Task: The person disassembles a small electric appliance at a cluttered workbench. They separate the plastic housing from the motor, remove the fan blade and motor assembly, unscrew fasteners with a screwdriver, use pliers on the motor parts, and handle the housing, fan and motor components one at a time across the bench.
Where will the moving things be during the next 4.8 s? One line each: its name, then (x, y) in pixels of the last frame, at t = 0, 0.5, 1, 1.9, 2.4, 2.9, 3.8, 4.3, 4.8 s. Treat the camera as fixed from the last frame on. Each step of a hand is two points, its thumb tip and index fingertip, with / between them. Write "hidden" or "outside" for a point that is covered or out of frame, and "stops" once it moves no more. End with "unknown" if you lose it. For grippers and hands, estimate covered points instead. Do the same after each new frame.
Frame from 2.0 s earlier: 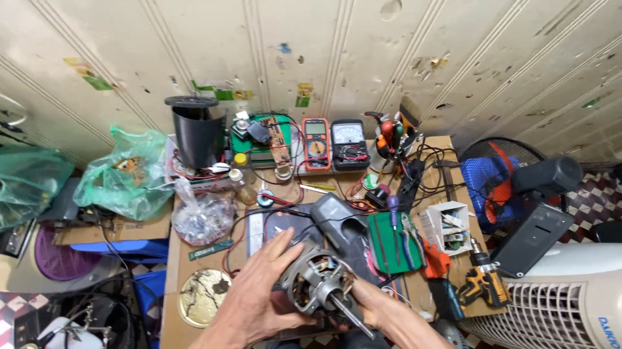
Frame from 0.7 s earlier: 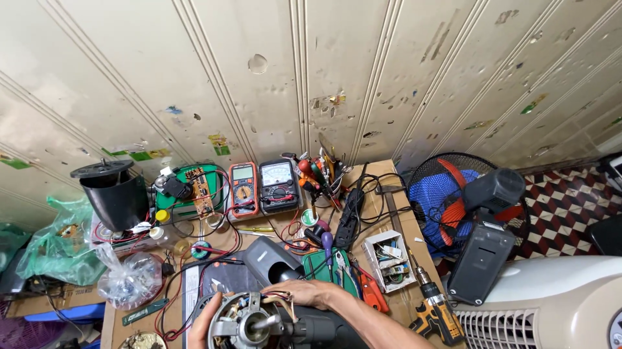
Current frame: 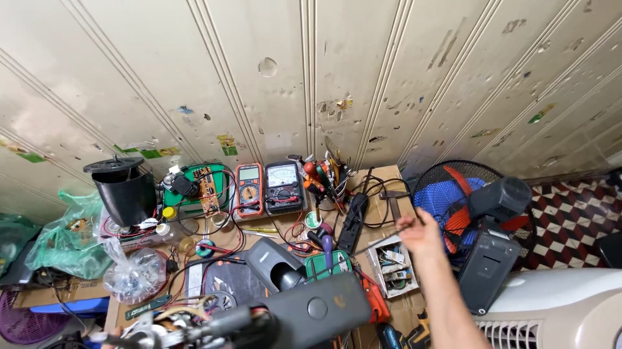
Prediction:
fan motor with grey plastic stand: (250, 327) (248, 328) (293, 318) (325, 303) (316, 304) (260, 310) outside (253, 346) (302, 226)
black power cord with white plug: (374, 244) (439, 267) (455, 314) (451, 320) (441, 323) (416, 310) (394, 322) (409, 323) (428, 292)
right hand: (417, 209)/(411, 214) (453, 235)/(447, 234) (469, 297)/(460, 297) (461, 315)/(459, 314) (455, 299)/(450, 295) (438, 286)/(434, 278) (416, 322)/(416, 309) (417, 324)/(424, 309) (433, 299)/(437, 295)

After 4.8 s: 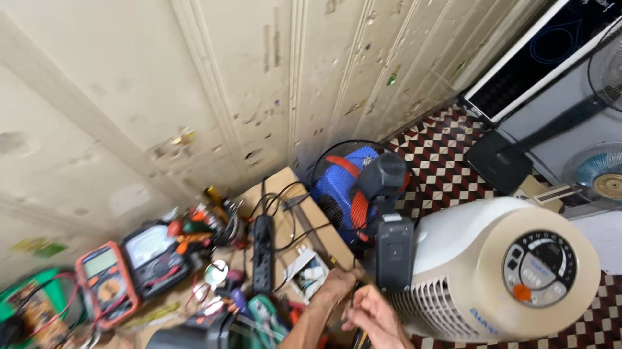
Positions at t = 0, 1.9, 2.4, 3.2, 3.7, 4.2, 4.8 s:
black power cord with white plug: (352, 296) hidden (199, 267) (263, 315) (297, 341) (274, 319) (274, 319)
grey fan with red blades and wire guard: (386, 202) (383, 191) (383, 182) (368, 198) stops
right hand: (356, 306)/(359, 298) (371, 187)/(372, 197) (376, 177)/(384, 180) outside/(274, 334) outside/(288, 340) outside outside

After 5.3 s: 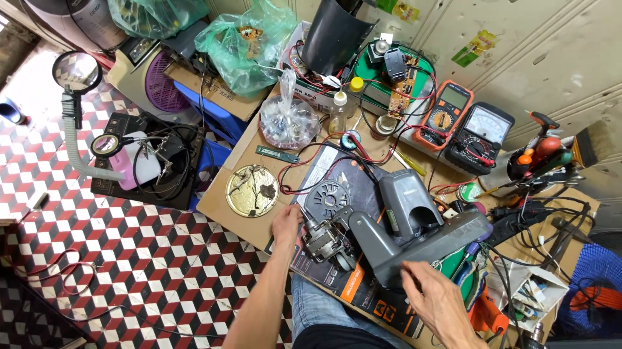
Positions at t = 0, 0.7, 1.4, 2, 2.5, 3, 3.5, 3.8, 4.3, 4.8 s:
fan motor with grey plastic stand: (350, 240) (341, 236) (282, 184) (310, 185) (345, 210) (358, 201) (371, 213) (371, 220) (360, 208) (350, 210)
blue-handled pliers: (470, 271) (470, 271) (470, 271) (470, 271) (475, 268) (469, 296) (543, 322) (514, 255) (456, 211) (462, 228)
left hand: (298, 208)/(301, 212) (306, 242)/(307, 234) (321, 215)/(276, 138) (336, 202)/(300, 134) (376, 228)/(364, 168) (381, 236)/(377, 169) (386, 250)/(389, 178) (388, 258)/(392, 188) (389, 249)/(363, 168) (372, 250)/(342, 172)
right hand: (404, 276)/(404, 262) (349, 252)/(371, 209) (296, 225)/(322, 194) (434, 239)/(431, 222) (460, 279)/(486, 278) (493, 288)/(474, 285) (506, 269)/(527, 250) (496, 250)/(502, 243) (457, 227)/(431, 214) (473, 215)/(460, 212)

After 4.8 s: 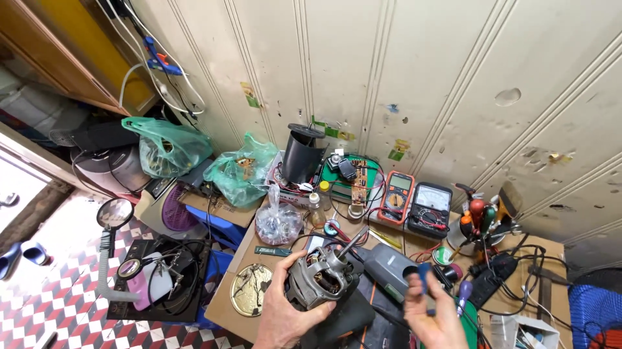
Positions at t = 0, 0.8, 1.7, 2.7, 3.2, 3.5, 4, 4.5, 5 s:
fan motor with grey plastic stand: (321, 281) (310, 288) (316, 290) (304, 274) (306, 270) (316, 259) (322, 273) (328, 289) (328, 292)
blue-handled pliers: (424, 284) (383, 329) (374, 344) (383, 336) (414, 285) (413, 315) (403, 287) (396, 315) (396, 315)
left hand: (331, 304)/(303, 251) (319, 306)/(293, 258) (310, 320)/(317, 259) (316, 294)/(291, 237) (320, 290)/(300, 234) (329, 277)/(309, 231) (332, 293)/(313, 243) (335, 317)/(322, 259) (334, 321)/(322, 261)
right hand: (426, 270)/(416, 269) (391, 345)/(391, 339) (380, 290)/(379, 285) outside/(394, 326) (391, 303)/(391, 278) (384, 296)/(394, 280) (396, 301)/(406, 290) (385, 281)/(383, 266) (378, 278)/(387, 282)

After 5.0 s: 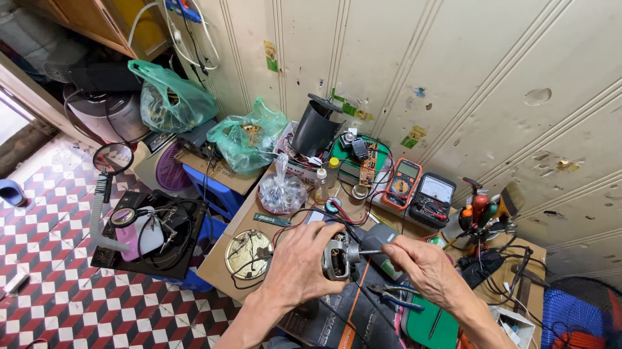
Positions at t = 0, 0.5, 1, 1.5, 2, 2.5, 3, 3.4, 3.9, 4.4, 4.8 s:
fan motor with grey plastic stand: (339, 258) (330, 256) (318, 248) (339, 247) (370, 248) (366, 245) (359, 240) (358, 240) (357, 238) (360, 236) (363, 238)
left hand: (343, 285)/(340, 226) (338, 289)/(326, 215) (334, 279)/(304, 214) (345, 277)/(320, 217) (363, 283)/(348, 216) (363, 270)/(353, 215) (361, 270)/(350, 210) (359, 267)/(348, 210) (359, 265)/(347, 209) (357, 268)/(347, 208) (358, 268)/(344, 216)
right hand: (389, 251)/(395, 257) (385, 254)/(399, 272) (371, 271)/(379, 263) (399, 262)/(406, 269) (425, 231)/(427, 256) (425, 228)/(423, 252) (414, 222)/(422, 249) (417, 220)/(426, 247) (411, 217)/(420, 244) (416, 213)/(423, 241) (412, 206)/(420, 232)

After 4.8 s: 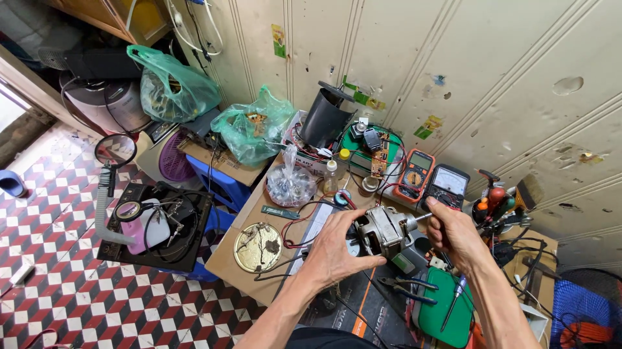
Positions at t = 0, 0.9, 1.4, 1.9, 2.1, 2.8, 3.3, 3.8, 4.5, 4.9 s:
fan motor with grey plastic stand: (382, 233) (376, 232) (386, 232) (371, 223) (344, 224) (295, 231) (288, 235) (251, 246) (252, 256) (255, 263)
left hand: (380, 264)/(364, 210) (369, 268)/(346, 208) (364, 267)/(343, 219) (389, 241)/(366, 191) (344, 197)/(341, 185) (276, 197)/(294, 195) (264, 204)/(279, 198) (224, 223)/(241, 213) (213, 234)/(230, 222) (222, 231)/(246, 226)
right hand: (433, 199)/(440, 226) (428, 197)/(416, 211) (446, 200)/(433, 212) (437, 211)/(420, 219) (397, 221)/(381, 225) (312, 244)/(333, 250) (309, 244)/(325, 249) (267, 263)/(280, 257) (278, 267)/(282, 229) (272, 307)/(272, 245)

